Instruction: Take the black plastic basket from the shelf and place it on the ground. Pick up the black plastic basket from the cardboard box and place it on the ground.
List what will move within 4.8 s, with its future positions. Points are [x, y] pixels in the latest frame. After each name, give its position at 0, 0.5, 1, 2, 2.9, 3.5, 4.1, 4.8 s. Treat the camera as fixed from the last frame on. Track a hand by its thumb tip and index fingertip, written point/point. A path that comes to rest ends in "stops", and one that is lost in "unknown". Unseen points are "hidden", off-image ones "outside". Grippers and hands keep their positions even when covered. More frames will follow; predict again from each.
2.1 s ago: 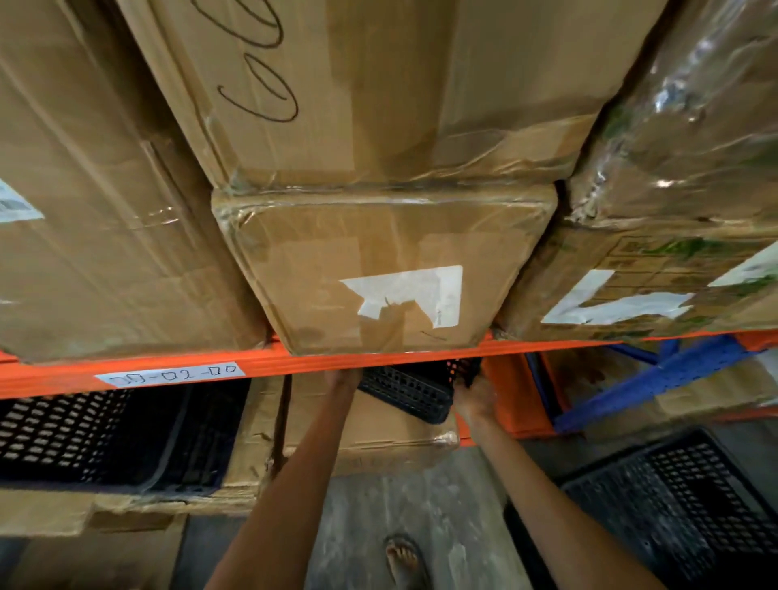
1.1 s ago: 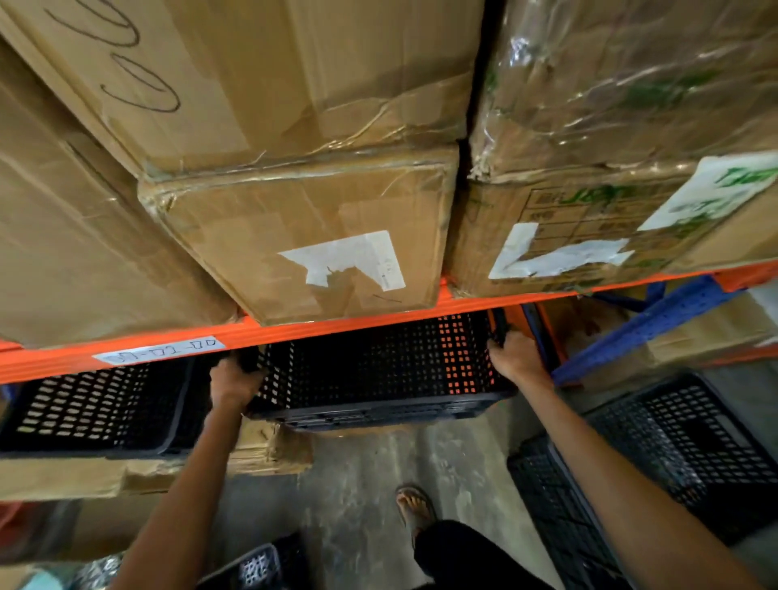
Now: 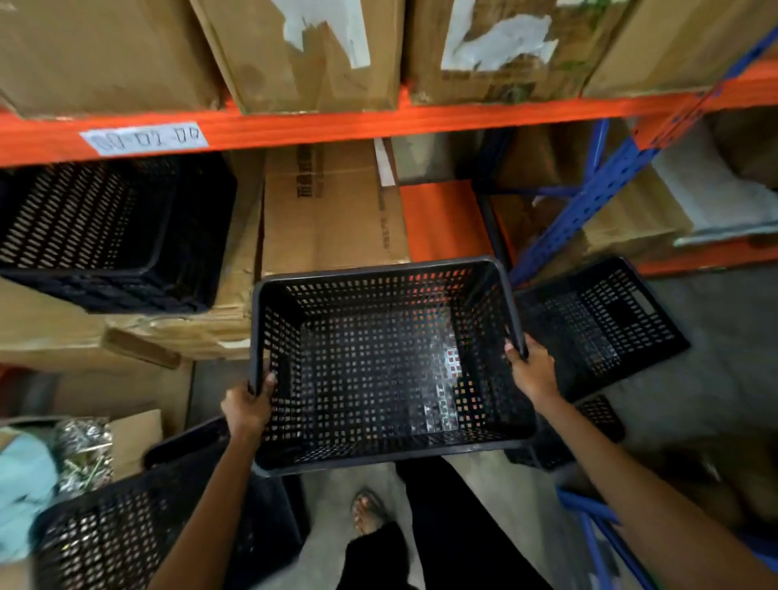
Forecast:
black plastic basket: [389, 365] [403, 400] [394, 397] [395, 400] [359, 374] stops
black plastic basket: [115, 234] [115, 234] [115, 234] [115, 234] [115, 234] [115, 234] [91, 230] [85, 275]
left hand: [273, 373]/[266, 394] [318, 402]/[308, 408] [332, 408]/[322, 417] [343, 426]/[326, 421] [300, 439]/[282, 436] [125, 343]/[115, 348] [116, 265]/[86, 278] [74, 358]/[42, 354]
right hand: [507, 342]/[508, 343] [485, 374]/[487, 371] [458, 380]/[463, 376] [459, 400]/[470, 380] [378, 380]/[374, 347] [225, 265]/[231, 242] [169, 223]/[187, 225] [174, 215]/[207, 198]

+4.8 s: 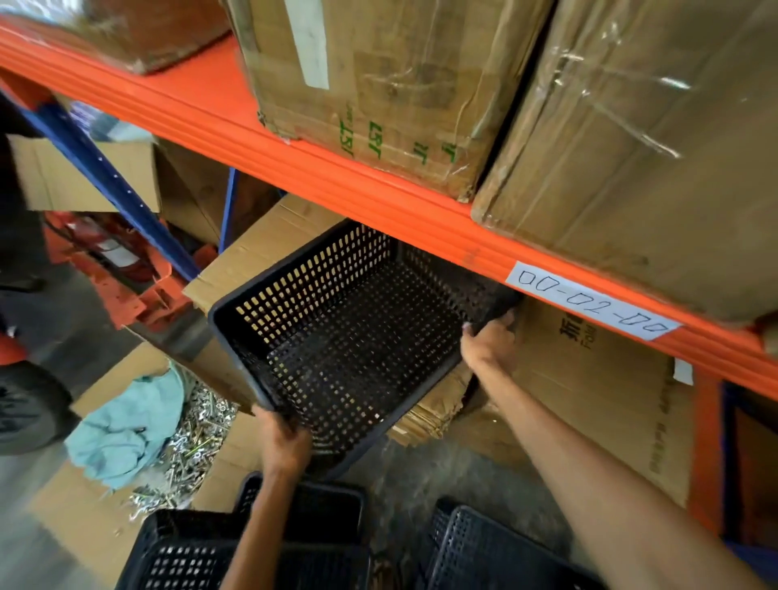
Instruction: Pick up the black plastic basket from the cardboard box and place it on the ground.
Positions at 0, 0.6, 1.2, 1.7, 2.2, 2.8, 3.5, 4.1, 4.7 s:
black plastic basket: [359, 347] [351, 346] [399, 468] outside outside outside outside outside outside
left hand: [300, 429]/[274, 400] [228, 396]/[212, 367] [212, 491]/[210, 472] outside outside outside outside outside outside
right hand: [470, 326]/[509, 322] [458, 305]/[465, 287] [564, 460]/[559, 438] outside outside outside outside outside outside

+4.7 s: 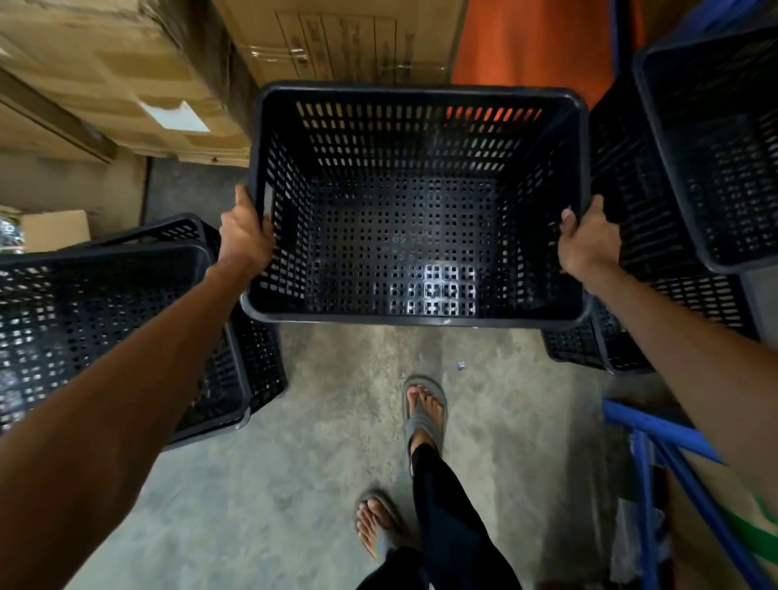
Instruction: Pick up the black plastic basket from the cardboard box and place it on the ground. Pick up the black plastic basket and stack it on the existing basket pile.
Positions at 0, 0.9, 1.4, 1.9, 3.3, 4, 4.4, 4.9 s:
black plastic basket: [417, 209] [410, 233] [406, 234] [401, 224] stops
black plastic basket: [699, 164] [699, 164] [699, 164] [699, 164] [685, 197] outside outside [642, 112]
left hand: [262, 212]/[248, 199] [250, 246]/[232, 184] [253, 241]/[237, 183] [364, 318]/[332, 258] [709, 161]/[642, 146] outside outside unknown
right hand: [571, 209]/[599, 197] [561, 250]/[571, 181] [559, 250]/[565, 185] [644, 347]/[695, 277] outside outside unknown

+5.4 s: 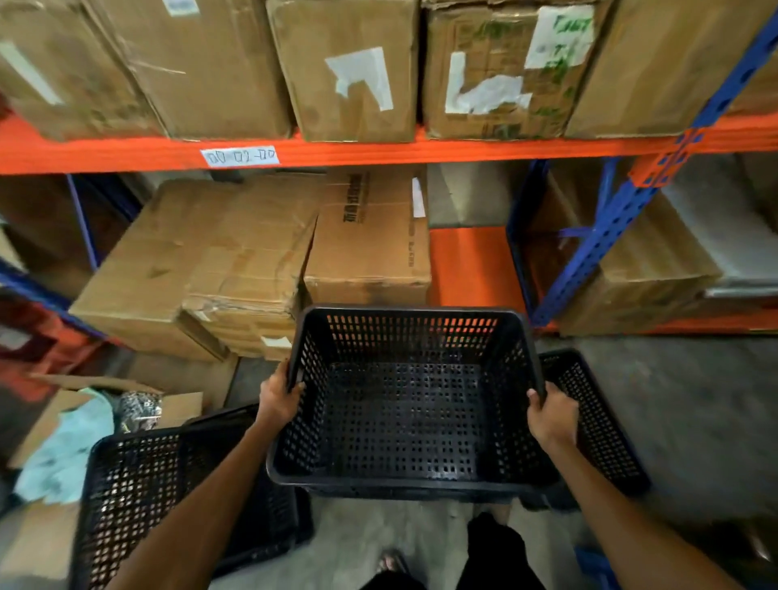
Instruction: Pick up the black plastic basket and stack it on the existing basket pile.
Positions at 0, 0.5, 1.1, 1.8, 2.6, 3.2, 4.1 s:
black plastic basket: [413, 404] [407, 401] [401, 404] [407, 404] [403, 401] [399, 401] [437, 359]
left hand: [300, 384]/[293, 365] [301, 379]/[293, 360] [294, 373]/[289, 363] [301, 377]/[292, 367] [300, 383]/[299, 346] [313, 384]/[304, 349] [589, 362]/[584, 360]
right hand: [535, 393]/[543, 399] [512, 377]/[527, 377] [507, 377]/[521, 380] [510, 375]/[521, 382] [505, 389]/[514, 353] [492, 385]/[509, 352] [631, 481]/[647, 488]

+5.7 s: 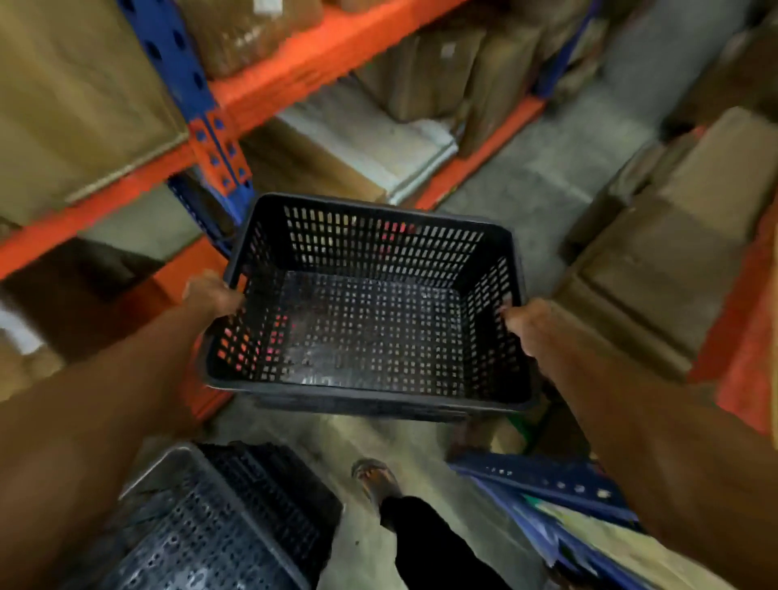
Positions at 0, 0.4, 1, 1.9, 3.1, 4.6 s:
black plastic basket: [371, 310] [334, 349] outside outside outside outside
right hand: [505, 302]/[516, 310] [569, 266]/[579, 258] outside [125, 558]/[163, 515] outside/[57, 579] outside/[67, 575]

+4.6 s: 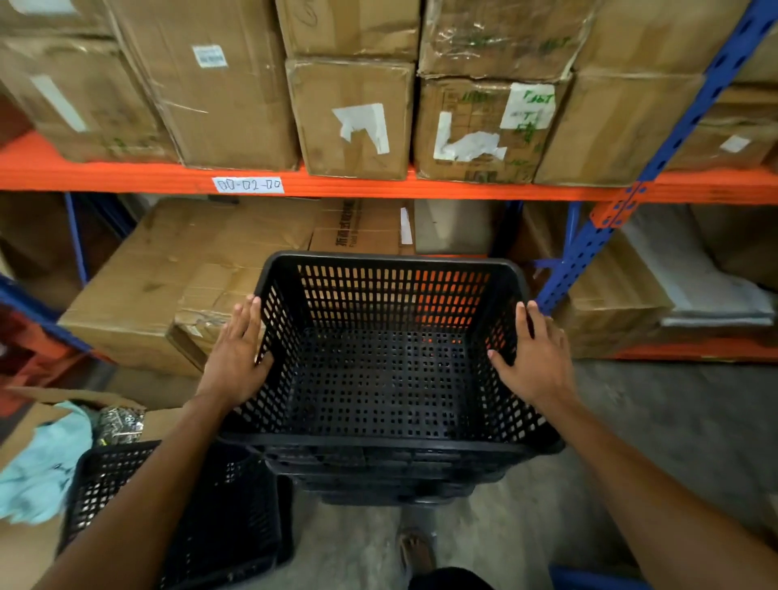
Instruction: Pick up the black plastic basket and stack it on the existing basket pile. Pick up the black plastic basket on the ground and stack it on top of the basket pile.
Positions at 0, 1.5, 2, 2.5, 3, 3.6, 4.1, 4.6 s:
black plastic basket: [391, 355] hidden hidden hidden hidden [350, 435] stops
black plastic basket: [170, 517] [164, 508] [178, 509] [58, 500] outside outside [293, 304] [394, 335]
left hand: [269, 355]/[253, 301] [74, 526]/[28, 521] [53, 546]/[62, 543] outside outside outside outside [132, 251]/[145, 212]
right hand: [492, 349]/[524, 307] [240, 480]/[266, 461] [261, 481]/[266, 479] [180, 423]/[202, 419] outside [199, 56]/[201, 41] [549, 140]/[545, 116] [614, 241]/[615, 216]

